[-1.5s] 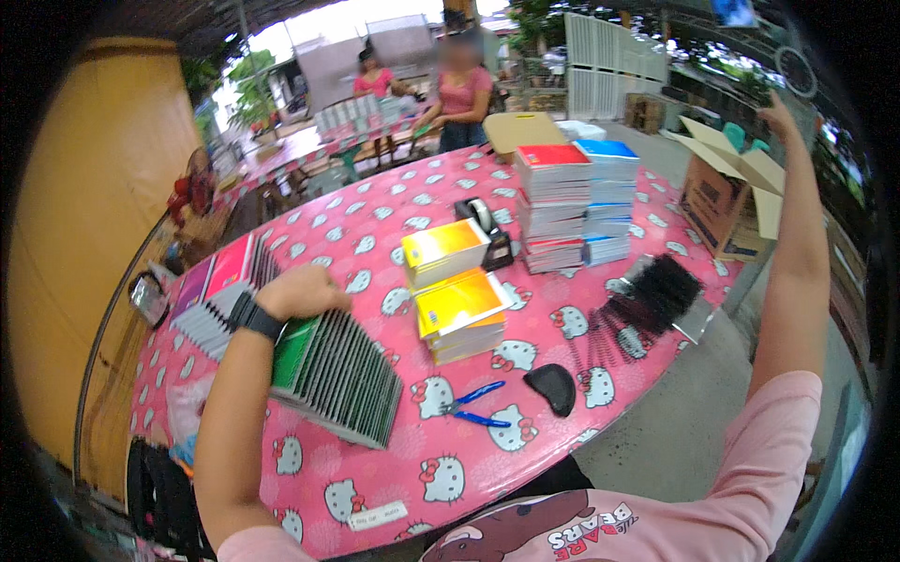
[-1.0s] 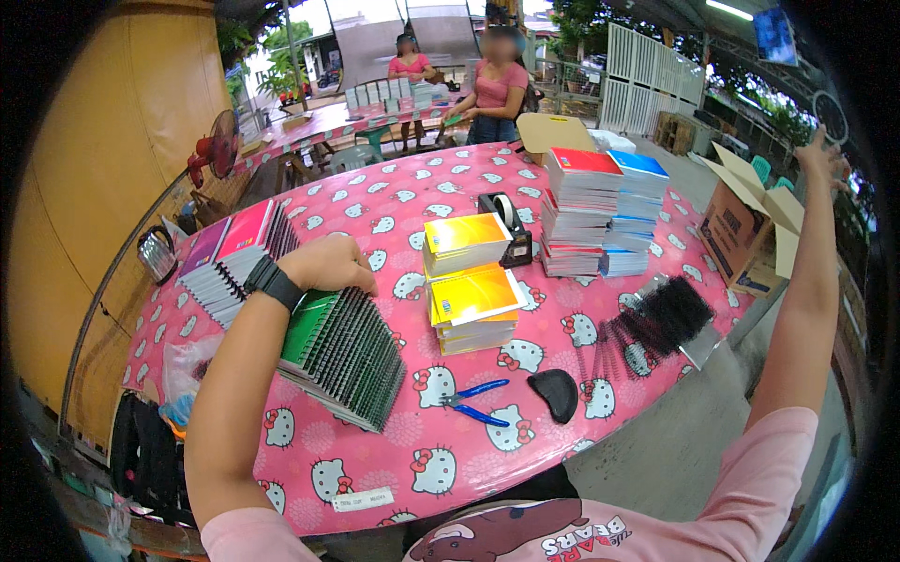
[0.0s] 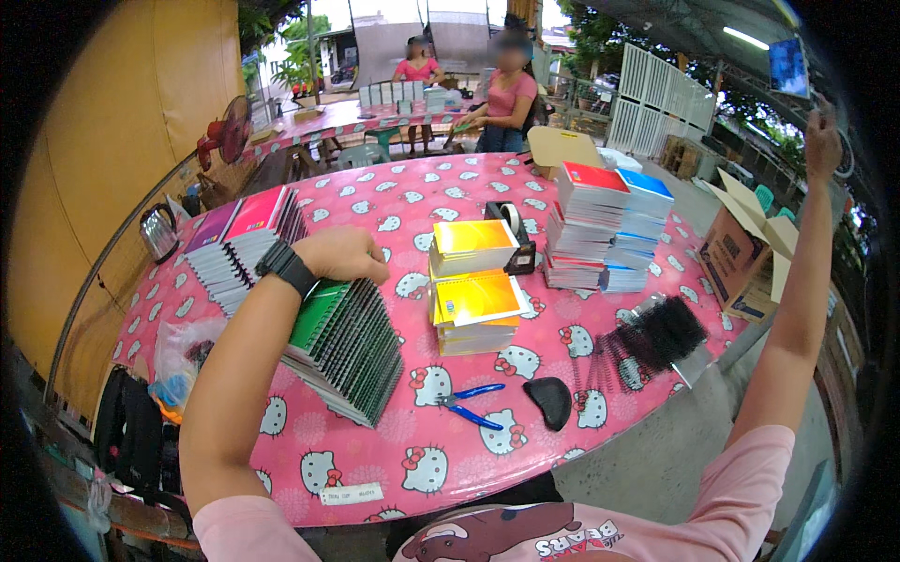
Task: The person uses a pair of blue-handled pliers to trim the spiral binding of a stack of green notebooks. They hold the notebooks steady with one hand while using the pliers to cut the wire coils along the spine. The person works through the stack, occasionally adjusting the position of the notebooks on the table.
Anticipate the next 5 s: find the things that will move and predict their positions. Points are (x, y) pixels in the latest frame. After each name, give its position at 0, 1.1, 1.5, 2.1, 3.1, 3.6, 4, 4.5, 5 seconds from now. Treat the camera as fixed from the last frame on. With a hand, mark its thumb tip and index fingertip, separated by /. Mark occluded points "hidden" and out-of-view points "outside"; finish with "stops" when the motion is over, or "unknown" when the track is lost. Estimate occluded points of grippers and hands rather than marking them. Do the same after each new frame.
left hand: (381, 279)/(370, 276) (380, 280)/(379, 274) (386, 278)/(382, 282) (374, 279)/(368, 280) (364, 283)/(362, 287) stops
right hand: (809, 108)/(817, 97) (765, 131)/(764, 105) (503, 436)/(492, 422) (640, 238)/(638, 196) unknown

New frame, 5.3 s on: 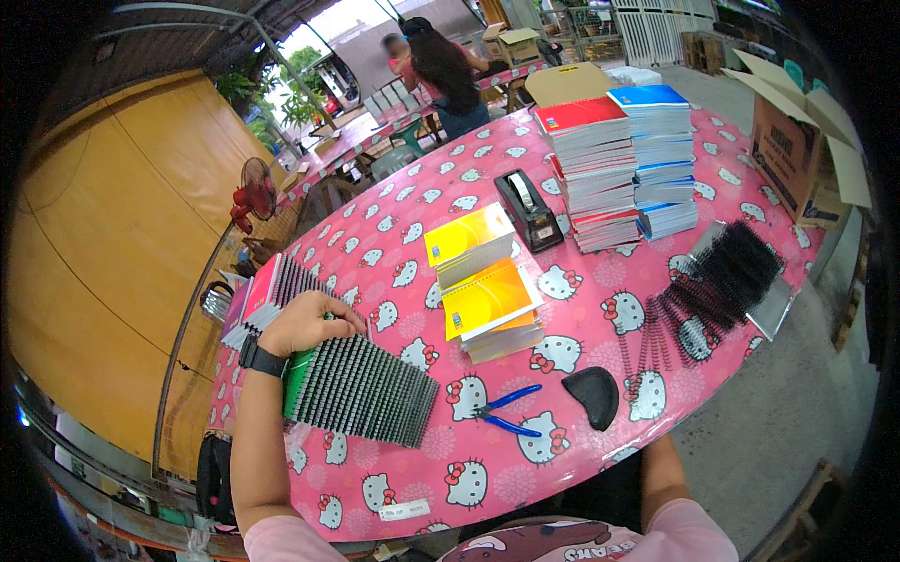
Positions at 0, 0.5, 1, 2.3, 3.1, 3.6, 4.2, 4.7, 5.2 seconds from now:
blue-handled pliers: (502, 412) (502, 412) (502, 412) (508, 412) (538, 410) (429, 454) (408, 439) (413, 441) (418, 443)
left hand: (349, 332)/(357, 331) (345, 331)/(356, 328) (342, 332)/(355, 328) (371, 322)/(373, 318) (364, 321)/(364, 320) (361, 313)/(361, 308) (357, 312)/(350, 313) stops

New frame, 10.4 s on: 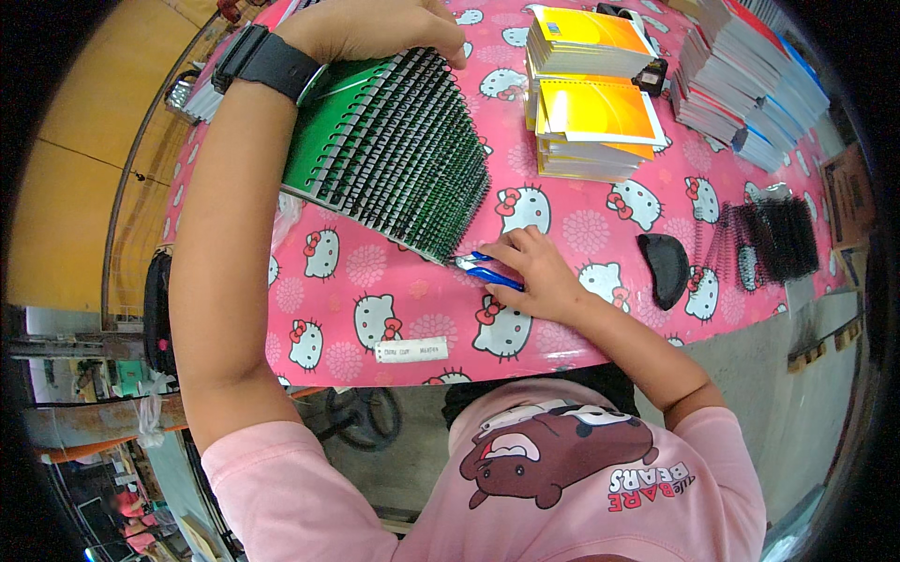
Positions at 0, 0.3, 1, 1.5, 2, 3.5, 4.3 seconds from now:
blue-handled pliers: (485, 267) (488, 272) (485, 270) (481, 268) (481, 270) (508, 270) (602, 284)
left hand: (455, 50)/(436, 60) (455, 49)/(441, 60) (454, 48)/(441, 60) (452, 49)/(436, 60) (452, 47)/(437, 57) (461, 5)/(449, 18) (355, 221)/(382, 206)
right hand: (498, 290)/(485, 251) (488, 279)/(484, 272) (499, 293)/(484, 255) (492, 283)/(485, 263) (497, 293)/(484, 255) (521, 288)/(515, 248) (498, 212)/(483, 199)

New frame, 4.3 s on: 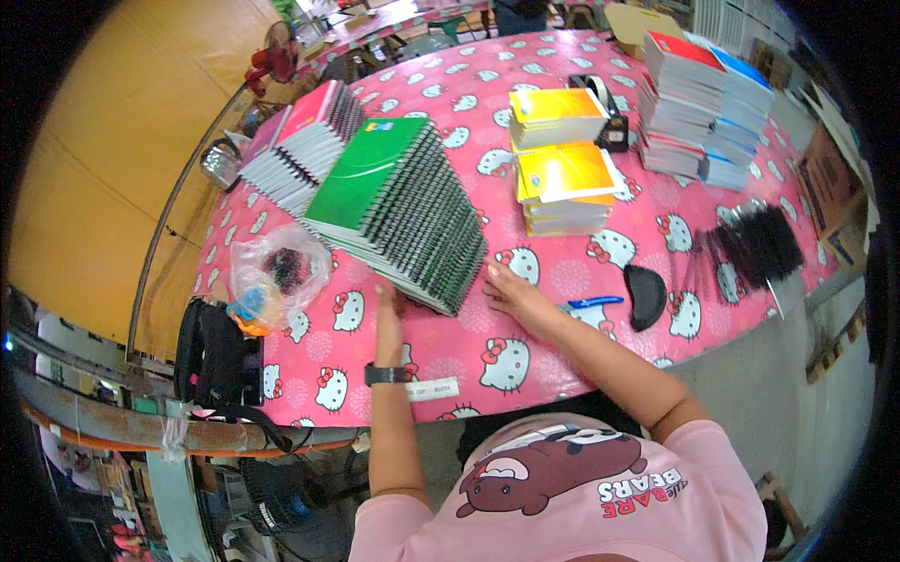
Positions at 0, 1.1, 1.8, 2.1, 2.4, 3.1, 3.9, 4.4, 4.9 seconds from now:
blue-handled pliers: (585, 305) (585, 305) (585, 305) (585, 305) (585, 305) (576, 312) (475, 172) (450, 145) (444, 160)
stack of green spiral notebooks: (401, 211) (412, 211) (472, 191) (474, 187) (448, 194) (411, 171) (408, 157) stops
left hand: (377, 283)/(398, 273) (419, 302)/(414, 285) (488, 330)/(460, 300) (448, 309)/(422, 273) (444, 296)/(428, 264) (421, 274)/(409, 248) (413, 180)/(395, 168) (413, 183)/(393, 169) (413, 187)/(394, 173)
right hand: (492, 269)/(482, 262) (502, 276)/(485, 279) (514, 210)/(505, 207) (515, 260)/(504, 257) (498, 264)/(494, 256) (578, 333)/(577, 282) (497, 219)/(486, 175) (484, 198)/(466, 150) (475, 204)/(474, 172)

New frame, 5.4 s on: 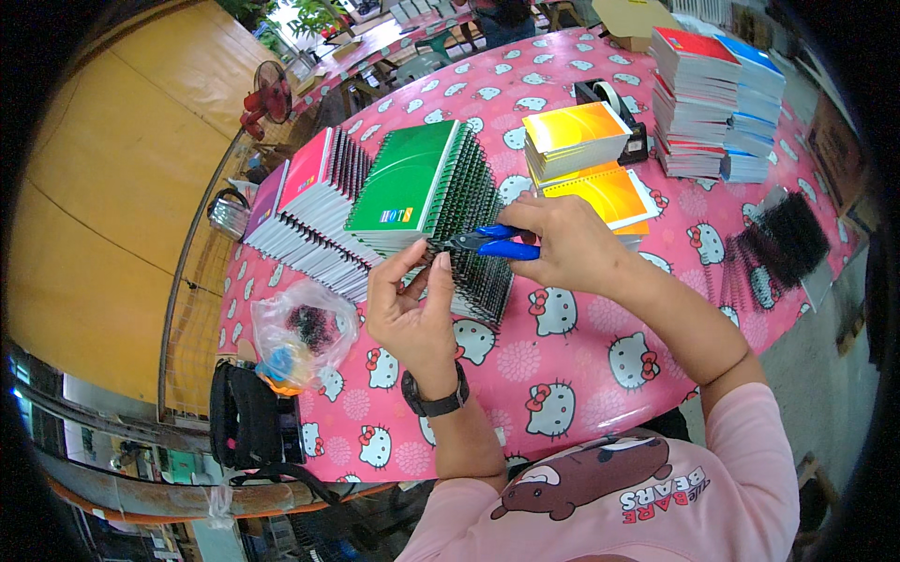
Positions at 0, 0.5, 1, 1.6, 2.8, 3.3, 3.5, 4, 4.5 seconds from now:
blue-handled pliers: (488, 243) (496, 247) (512, 245) (524, 244) (527, 262) (517, 266) (515, 269) (517, 273) (517, 278)
black spiral coil offcuts: hidden hidden (410, 308) (437, 281) (419, 295) (451, 292) (449, 294) stops
left hand: (440, 257)/(416, 244) (439, 263)/(415, 248) (385, 305)/(404, 287) (448, 265)/(426, 259) (399, 293)/(402, 280) (462, 278)/(436, 272) (460, 282)/(439, 275) (453, 287)/(437, 276) (451, 285)/(437, 278)
right hand: (518, 268)/(507, 228) (520, 268)/(509, 232) (523, 266)/(511, 224) (519, 266)/(515, 235) (522, 285)/(511, 244) (520, 286)/(513, 252) (518, 289)/(511, 258) stops

